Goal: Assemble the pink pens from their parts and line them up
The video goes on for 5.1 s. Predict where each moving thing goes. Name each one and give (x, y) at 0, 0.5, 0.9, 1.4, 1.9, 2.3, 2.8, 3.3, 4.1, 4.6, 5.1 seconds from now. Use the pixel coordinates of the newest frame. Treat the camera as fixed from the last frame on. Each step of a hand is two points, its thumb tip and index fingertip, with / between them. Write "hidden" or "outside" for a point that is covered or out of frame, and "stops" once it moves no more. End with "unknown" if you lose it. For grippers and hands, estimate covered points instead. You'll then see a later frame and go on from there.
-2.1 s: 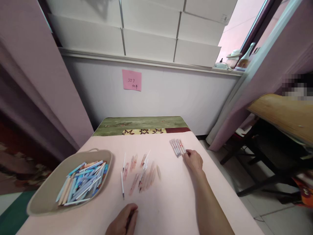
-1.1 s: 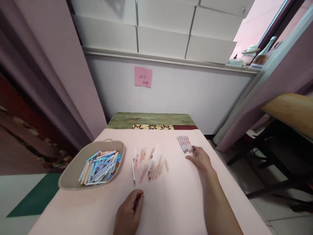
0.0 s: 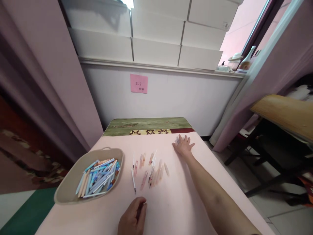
left hand: (147, 207)/(147, 205) (146, 205)/(147, 204) (146, 207)/(146, 206) (146, 208)/(147, 207) (145, 208)/(146, 206) (147, 208)/(147, 207) (146, 209)/(146, 209) (145, 210)/(146, 210) (146, 210)/(147, 210) (137, 187)/(135, 192) (137, 184)/(137, 189)
right hand: (174, 143)/(181, 136) (177, 143)/(177, 141) (177, 144)/(176, 141) (180, 147)/(180, 143) (182, 146)/(185, 140) (196, 168)/(199, 161) (194, 163)/(194, 157) (198, 163)/(194, 158) (178, 151)/(177, 150) (168, 156)/(167, 158) (163, 160)/(161, 162)

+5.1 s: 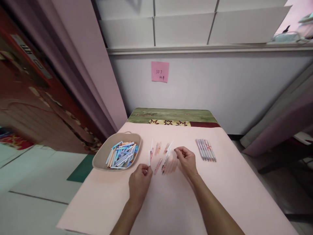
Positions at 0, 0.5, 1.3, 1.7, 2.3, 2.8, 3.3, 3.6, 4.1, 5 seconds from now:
white pen refill: (149, 160) (191, 145) (191, 144) (183, 150) (185, 146) (175, 150) (171, 152) (172, 156) (172, 158) (158, 165)
pink pen barrel: (157, 166) (158, 165) (155, 161) (152, 166) (150, 166) (150, 166) (150, 166) (153, 166) (154, 168) (150, 169)
left hand: (150, 167)/(149, 171) (162, 166)/(161, 166) (157, 159)/(159, 157) (151, 169)/(156, 165) (153, 169)/(151, 164) (148, 165)/(150, 165) (153, 165)/(153, 163) (155, 167)/(154, 163) (156, 169)/(156, 165) (149, 168)/(152, 167)
right hand: (177, 150)/(175, 152) (191, 144)/(186, 146) (190, 146)/(189, 142) (184, 149)/(179, 149) (182, 148)/(182, 142) (173, 155)/(173, 152) (171, 157)/(170, 153) (170, 158)/(169, 157) (168, 160)/(167, 160) (184, 164)/(186, 164)

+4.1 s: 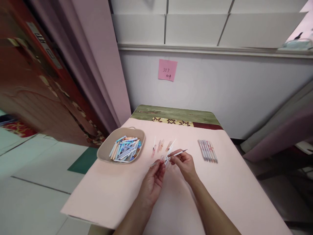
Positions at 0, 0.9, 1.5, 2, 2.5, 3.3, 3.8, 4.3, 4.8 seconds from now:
white pen refill: (176, 155) (161, 161) (156, 161) (157, 161) (157, 161) (159, 161) (159, 161) stops
pink pen barrel: (156, 163) (153, 164) (147, 164) (148, 164) (148, 164) (151, 162) stops
translucent pink pen grip: hidden (183, 158) (176, 151) (174, 155) (173, 155) (167, 159) (167, 160) (166, 162) (165, 163)
left hand: (159, 164)/(159, 161) (152, 163)/(155, 162) (150, 163)/(151, 162) (149, 163)/(152, 162) (150, 162)/(152, 162) (154, 160)/(154, 160) stops
right hand: (172, 156)/(171, 156) (185, 162)/(187, 163) (175, 155)/(174, 152) (172, 156)/(172, 154) (171, 158)/(171, 156) (165, 163)/(167, 160) (169, 158)/(168, 164) (167, 161)/(167, 165) (164, 164)/(166, 166)

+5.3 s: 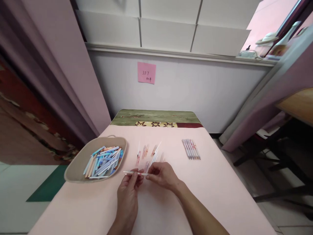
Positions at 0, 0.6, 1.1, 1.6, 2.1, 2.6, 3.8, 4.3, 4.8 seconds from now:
white pen refill: (139, 174) (202, 144) (197, 148) (198, 150) stops
pink pen barrel: (132, 172) (202, 139) (196, 144) stops
translucent pink pen grip: (147, 175) (203, 148) (199, 152) (201, 156) stops
pink pen barrel: hidden (145, 169) (145, 169) (145, 169) (148, 170) (150, 171) (135, 170) stops
left hand: (138, 172)/(138, 170) (142, 172)/(141, 170) (140, 172)/(139, 171) (138, 176)/(138, 176) (149, 166)/(150, 167) (153, 170)/(153, 171) (138, 169)/(138, 168) (138, 168)/(139, 168) (140, 169)/(141, 169)
right hand: (147, 177)/(149, 176) (204, 147)/(204, 149) (201, 150)/(202, 152) (162, 162)/(162, 165) (168, 158)/(168, 161) (159, 161)/(158, 163) (157, 166)/(157, 166) stops

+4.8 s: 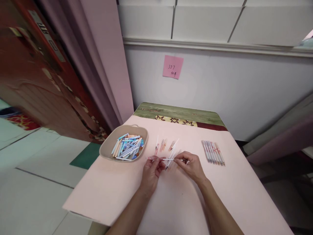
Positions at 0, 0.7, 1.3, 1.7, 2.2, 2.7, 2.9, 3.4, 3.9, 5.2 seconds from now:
white pen refill: (175, 161) (163, 159) (164, 160) (164, 157) (162, 157) (164, 158) (163, 158) (166, 159) (171, 147) (170, 147)
pink pen barrel: (155, 159) (155, 158) (155, 157) (155, 157) (153, 157) (154, 158) (154, 157) (157, 158) (164, 144) (163, 144)
translucent pink pen grip: (179, 162) (179, 162) (179, 162) (178, 162) (184, 156) (181, 158) (176, 158) (173, 160) (178, 150) (176, 150)
left hand: (160, 158)/(161, 159) (156, 158)/(157, 157) (157, 159)/(157, 157) (157, 158)/(157, 156) (156, 158)/(156, 156) (157, 158)/(156, 156) (157, 159)/(157, 156) (161, 160)/(160, 159) (169, 147)/(169, 146) (168, 147)/(167, 146)
right hand: (176, 160)/(176, 161) (189, 152)/(190, 155) (183, 162)/(182, 159) (182, 161)/(182, 161) (184, 157)/(181, 157) (178, 160)/(176, 160) (175, 160)/(174, 157) (172, 161)/(173, 161) (179, 150)/(178, 153) (179, 151)/(179, 154)

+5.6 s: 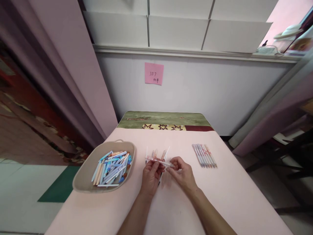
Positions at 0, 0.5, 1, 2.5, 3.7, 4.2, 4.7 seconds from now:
white pen refill: (161, 163) (162, 163) (162, 163) (222, 152) (216, 156) stops
pink pen barrel: (153, 160) (154, 160) (155, 160) (220, 146) (213, 150) stops
translucent pink pen grip: (169, 165) (169, 166) (169, 166) (224, 158) hidden (219, 163) (219, 163)
left hand: (159, 162)/(159, 161) (160, 162)/(160, 161) (160, 163)/(160, 161) (160, 162)/(162, 160) (147, 171)/(146, 168) (149, 169)/(146, 162) (147, 161)/(146, 162)
right hand: (168, 168)/(171, 165) (169, 166)/(170, 169) (168, 168)/(170, 168) (223, 154)/(223, 155) (218, 154)/(218, 153) (190, 155)/(189, 157) (189, 155)/(187, 156)

